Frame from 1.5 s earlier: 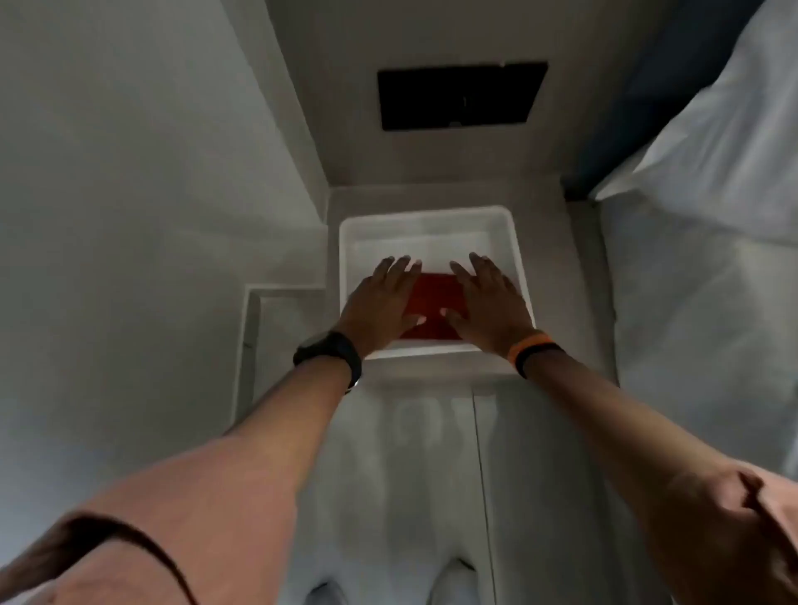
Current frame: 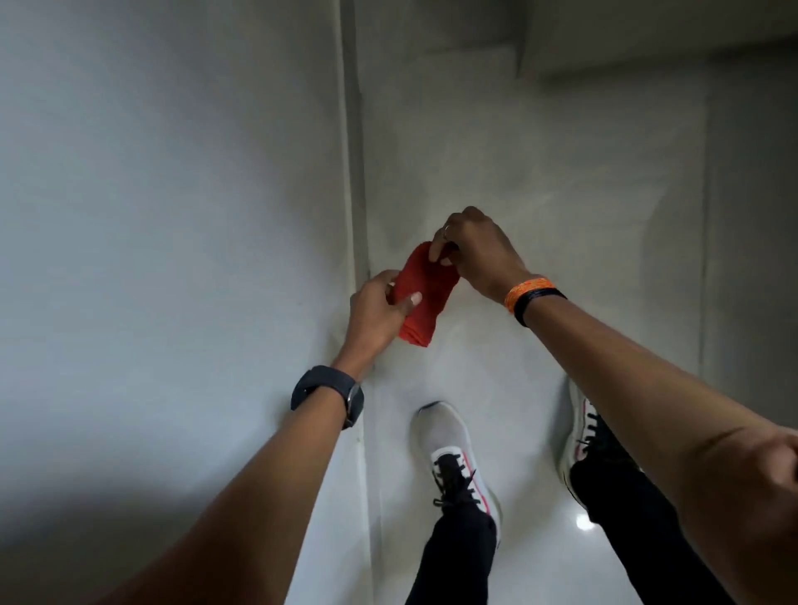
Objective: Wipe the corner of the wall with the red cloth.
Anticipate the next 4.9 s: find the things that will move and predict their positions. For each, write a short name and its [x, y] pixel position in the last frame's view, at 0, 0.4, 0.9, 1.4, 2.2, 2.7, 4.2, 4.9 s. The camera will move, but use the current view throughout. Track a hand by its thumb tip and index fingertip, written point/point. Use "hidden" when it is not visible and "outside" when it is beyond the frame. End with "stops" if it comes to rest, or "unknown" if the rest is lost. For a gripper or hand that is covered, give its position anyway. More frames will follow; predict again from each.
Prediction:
red cloth: [425, 293] [382, 307] [387, 296] [388, 291] [410, 325] [409, 332] [410, 375] [410, 362]
left hand: [422, 299]/[410, 278] [362, 317]/[365, 317] [357, 331]/[352, 272] [350, 326]/[352, 272] [350, 324]/[352, 273] [350, 346]/[353, 270] [356, 361]/[355, 281] [356, 351]/[352, 279]
right hand: [468, 260]/[437, 259] [386, 281]/[400, 273] [366, 311]/[372, 277] [367, 317]/[374, 267] [374, 356]/[375, 318] [374, 371]/[374, 328] [390, 412]/[380, 373] [383, 393]/[375, 363]

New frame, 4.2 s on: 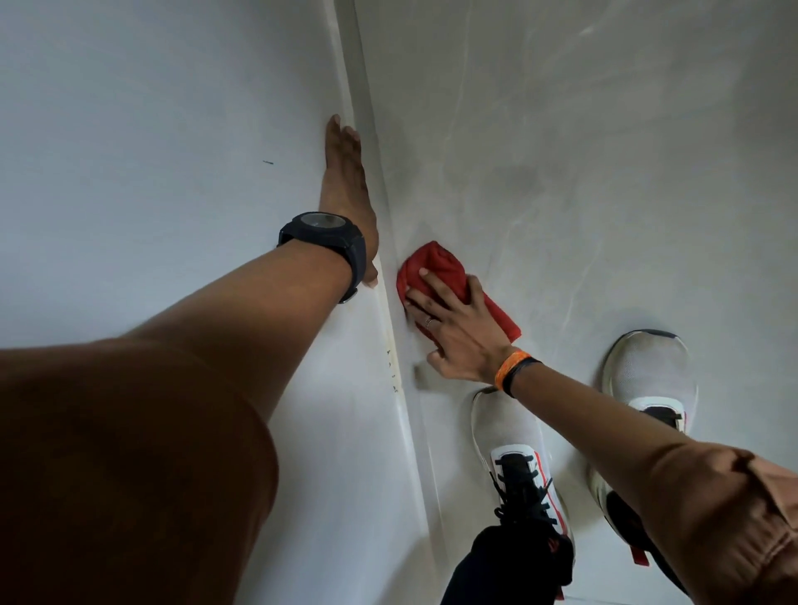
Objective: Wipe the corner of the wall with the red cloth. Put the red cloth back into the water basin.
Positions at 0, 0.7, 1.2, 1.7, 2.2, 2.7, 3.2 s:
red cloth: [454, 299] [453, 280] [429, 190] [444, 234] [448, 251] [493, 180] hidden
left hand: [380, 280]/[363, 163] [378, 269]/[358, 162] [376, 254]/[363, 162] [379, 266]/[361, 166] [424, 213]/[429, 171] [427, 172]/[426, 164] unknown
right hand: [434, 350]/[413, 303] [423, 326]/[405, 289] [391, 215]/[384, 177] [405, 273]/[396, 239] [476, 274]/[495, 245] [541, 194]/[552, 183] unknown

